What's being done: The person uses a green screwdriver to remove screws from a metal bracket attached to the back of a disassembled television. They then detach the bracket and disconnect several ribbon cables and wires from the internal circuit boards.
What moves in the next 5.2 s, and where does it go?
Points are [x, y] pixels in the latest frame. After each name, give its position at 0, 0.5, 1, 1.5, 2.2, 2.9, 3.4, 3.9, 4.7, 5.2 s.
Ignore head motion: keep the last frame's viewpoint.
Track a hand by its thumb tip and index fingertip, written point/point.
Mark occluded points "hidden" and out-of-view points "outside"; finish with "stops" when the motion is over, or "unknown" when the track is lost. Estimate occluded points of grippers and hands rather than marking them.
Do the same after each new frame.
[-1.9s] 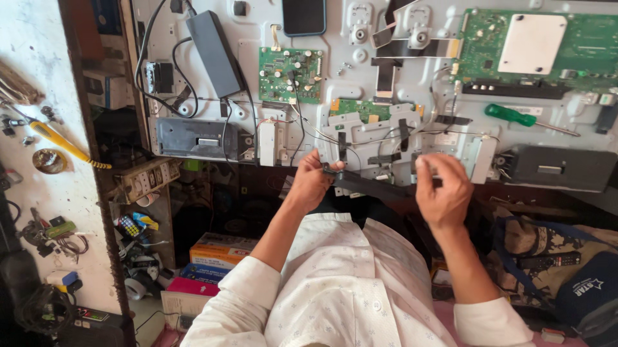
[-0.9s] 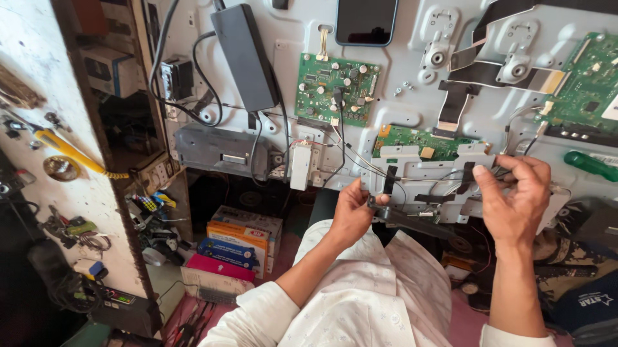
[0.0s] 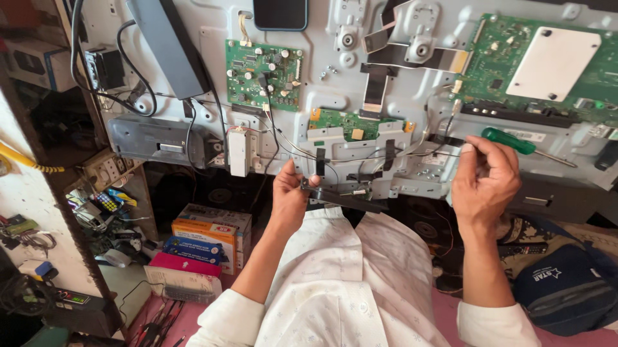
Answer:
thin black wire: [449, 125] [437, 135] [426, 144] [440, 147] [449, 125] [430, 138] hidden hidden hidden hidden
left hand: [321, 177]/[314, 161] [324, 178]/[316, 161] [322, 179]/[316, 162] [322, 178]/[316, 161] [323, 177]/[317, 161] [322, 177]/[314, 167] [325, 179]/[318, 168] [323, 181]/[317, 171] [321, 181]/[316, 169] [309, 164]/[307, 148]
right hand: [470, 143]/[470, 136] [422, 129]/[435, 123] [434, 127]/[438, 129] [445, 124]/[446, 119] [443, 119]/[443, 113] [427, 126]/[429, 120] [384, 131]/[395, 117] [383, 133]/[390, 111] [381, 139]/[389, 112] [408, 134]/[405, 119]

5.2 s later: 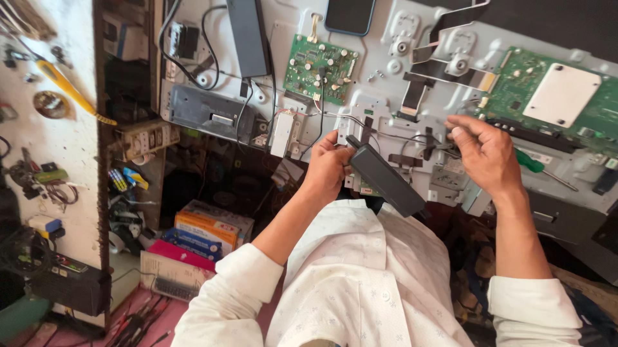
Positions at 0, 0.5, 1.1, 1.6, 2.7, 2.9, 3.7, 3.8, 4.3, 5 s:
grey metal bracket with black plastic strip: [394, 149] [406, 145] [398, 150] [392, 153] [391, 155] [389, 157] [391, 142] stops
grey cable with white connector: [458, 111] [458, 111] [458, 111] [458, 111] [458, 111] [458, 111] [458, 111] [458, 111] [488, 109] [491, 103]
left hand: [354, 150]/[354, 136] [356, 136]/[350, 116] [354, 155]/[354, 144] [345, 158]/[346, 137] [348, 158]/[352, 139] [350, 164]/[355, 145] [348, 163]/[341, 151] [375, 160]/[373, 151] [499, 96]/[486, 94] [499, 98]/[486, 98]
right hand: [455, 129]/[451, 118] [443, 208]/[445, 168] [428, 195]/[432, 170] [446, 199]/[459, 174] [431, 202]/[440, 184] [448, 198]/[448, 190] [522, 128]/[525, 123] [523, 122]/[526, 116] [520, 110]/[525, 103] [524, 106]/[528, 102]

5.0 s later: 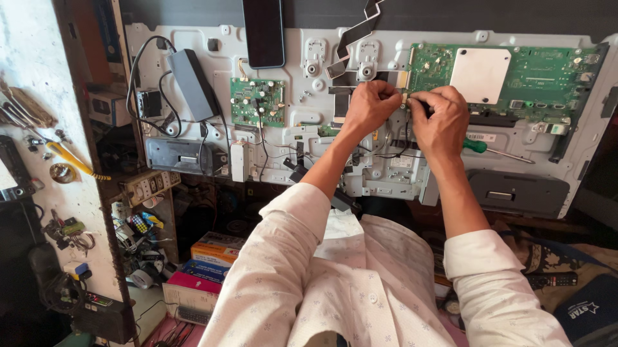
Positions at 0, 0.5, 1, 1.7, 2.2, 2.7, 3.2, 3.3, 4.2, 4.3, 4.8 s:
grey cable with white connector: [400, 101] [400, 98] [391, 101] [383, 118] [383, 117] [383, 115] [380, 114] [380, 114] [389, 123] [389, 127] [410, 130]
left hand: [398, 97]/[393, 98] [398, 94]/[394, 93] [387, 95]/[384, 95] [382, 151]/[371, 140] [377, 143]/[376, 141] [379, 143]/[376, 142] [382, 143]/[377, 143] [380, 145]/[374, 144] [372, 154]/[370, 152] [369, 158]/[370, 158] [358, 172]/[362, 152]
right hand: [413, 100]/[415, 96] [410, 97]/[412, 92] [408, 98]/[410, 94] [398, 140]/[399, 130] [390, 146]/[392, 137] [395, 145]/[395, 139] [389, 145]/[389, 137] [388, 142]/[390, 134] [388, 128]/[390, 125] [383, 129]/[388, 125] [390, 131]/[394, 134]

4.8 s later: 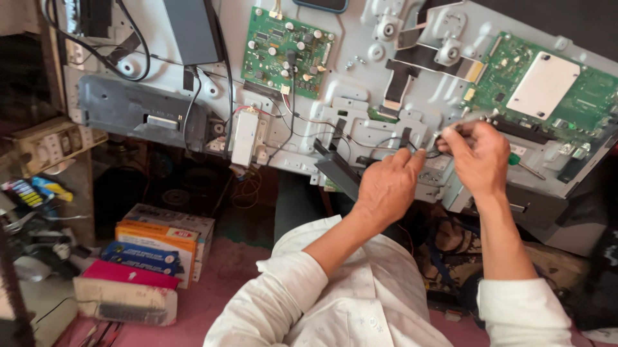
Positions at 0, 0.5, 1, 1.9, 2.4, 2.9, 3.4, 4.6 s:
grey cable with white connector: [454, 127] [466, 130] [467, 133] [465, 132] [478, 136] [457, 122] [484, 109] [471, 109]
thin black wire: [469, 127] [469, 127] [469, 127] [469, 127] [469, 127] [469, 127] [469, 127] [447, 140]
left hand: [412, 173]/[422, 150] [410, 179]/[420, 147] [429, 177]/[424, 141] [436, 159]/[432, 142] [441, 154]/[434, 147] [445, 136]/[443, 125] [459, 112]/[454, 108] [457, 124]/[447, 120]
right hand: [448, 128]/[448, 131] [451, 137]/[457, 132] [455, 137]/[461, 132] [452, 137]/[460, 139] [454, 135]/[460, 130] [502, 153]/[492, 138] [468, 138]/[474, 127] [459, 144]/[465, 134]

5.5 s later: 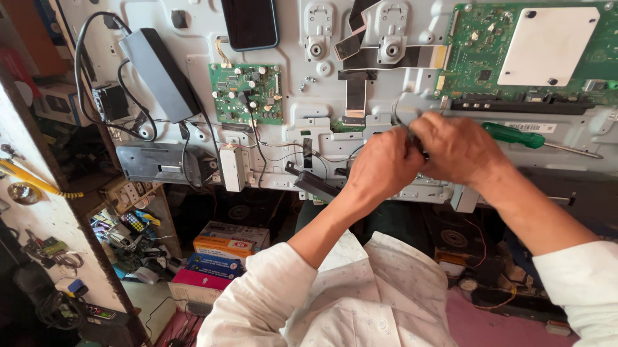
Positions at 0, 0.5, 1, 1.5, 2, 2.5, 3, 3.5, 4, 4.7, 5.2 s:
grey metal bracket with black plastic strip: [333, 154] [333, 154] [333, 154] [345, 168] [355, 162] [357, 164] [352, 167] [348, 170] [347, 172] [349, 168] [351, 164]
grey cable with white connector: [398, 116] [355, 157] [392, 209] stops
thin black wire: [423, 152] [430, 158] [446, 119] [446, 119] [446, 119] [446, 119] [446, 119] [446, 119] [446, 119] [441, 142] [440, 149]
left hand: [412, 148]/[402, 150] [380, 179]/[382, 177] [300, 172]/[261, 147] [302, 167]/[284, 151] [291, 164]/[284, 145] [278, 170]/[281, 148] [302, 175]/[292, 148] [302, 169]/[300, 155] [302, 167]/[299, 145] [308, 159]/[304, 140] [309, 156]/[304, 136]
right hand: [422, 153]/[423, 129] [439, 158]/[441, 150] [395, 162]/[421, 128] [383, 155]/[430, 134] [412, 162]/[419, 149] [422, 157]/[419, 143] [437, 175]/[424, 147] [515, 179]/[507, 169] [449, 147]/[453, 143] [443, 119]/[449, 118] [443, 125]/[453, 126]

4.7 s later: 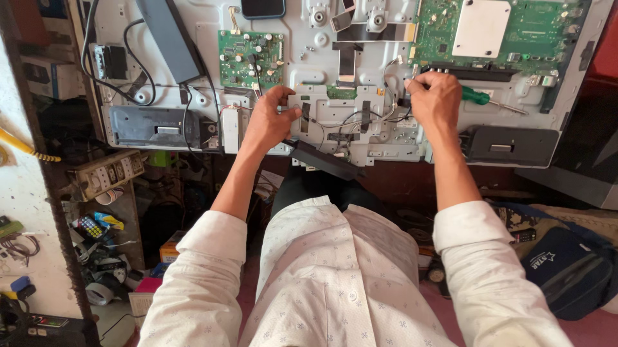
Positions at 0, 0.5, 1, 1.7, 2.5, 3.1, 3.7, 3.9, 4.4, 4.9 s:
thin black wire: [409, 98] [411, 98] [412, 91] [412, 91] [409, 97] [412, 106] [414, 108] [420, 116] [409, 130] [395, 138]
left hand: [300, 110]/[295, 94] [299, 109]/[295, 94] [298, 110]/[295, 95] [296, 112]/[295, 98] [297, 111]/[297, 98] [297, 108]/[297, 88] [369, 139]/[380, 129] [393, 135]/[397, 131] [392, 139]/[398, 139] [360, 123]/[379, 106]
right hand: [410, 79]/[414, 80] [411, 83]/[418, 85] [439, 128]/[441, 120] [414, 130]/[415, 121] [410, 91]/[413, 94] [412, 88]/[415, 78] [412, 88]/[415, 83] [425, 84]/[427, 80] [412, 139]/[411, 126] [405, 149]/[408, 143]

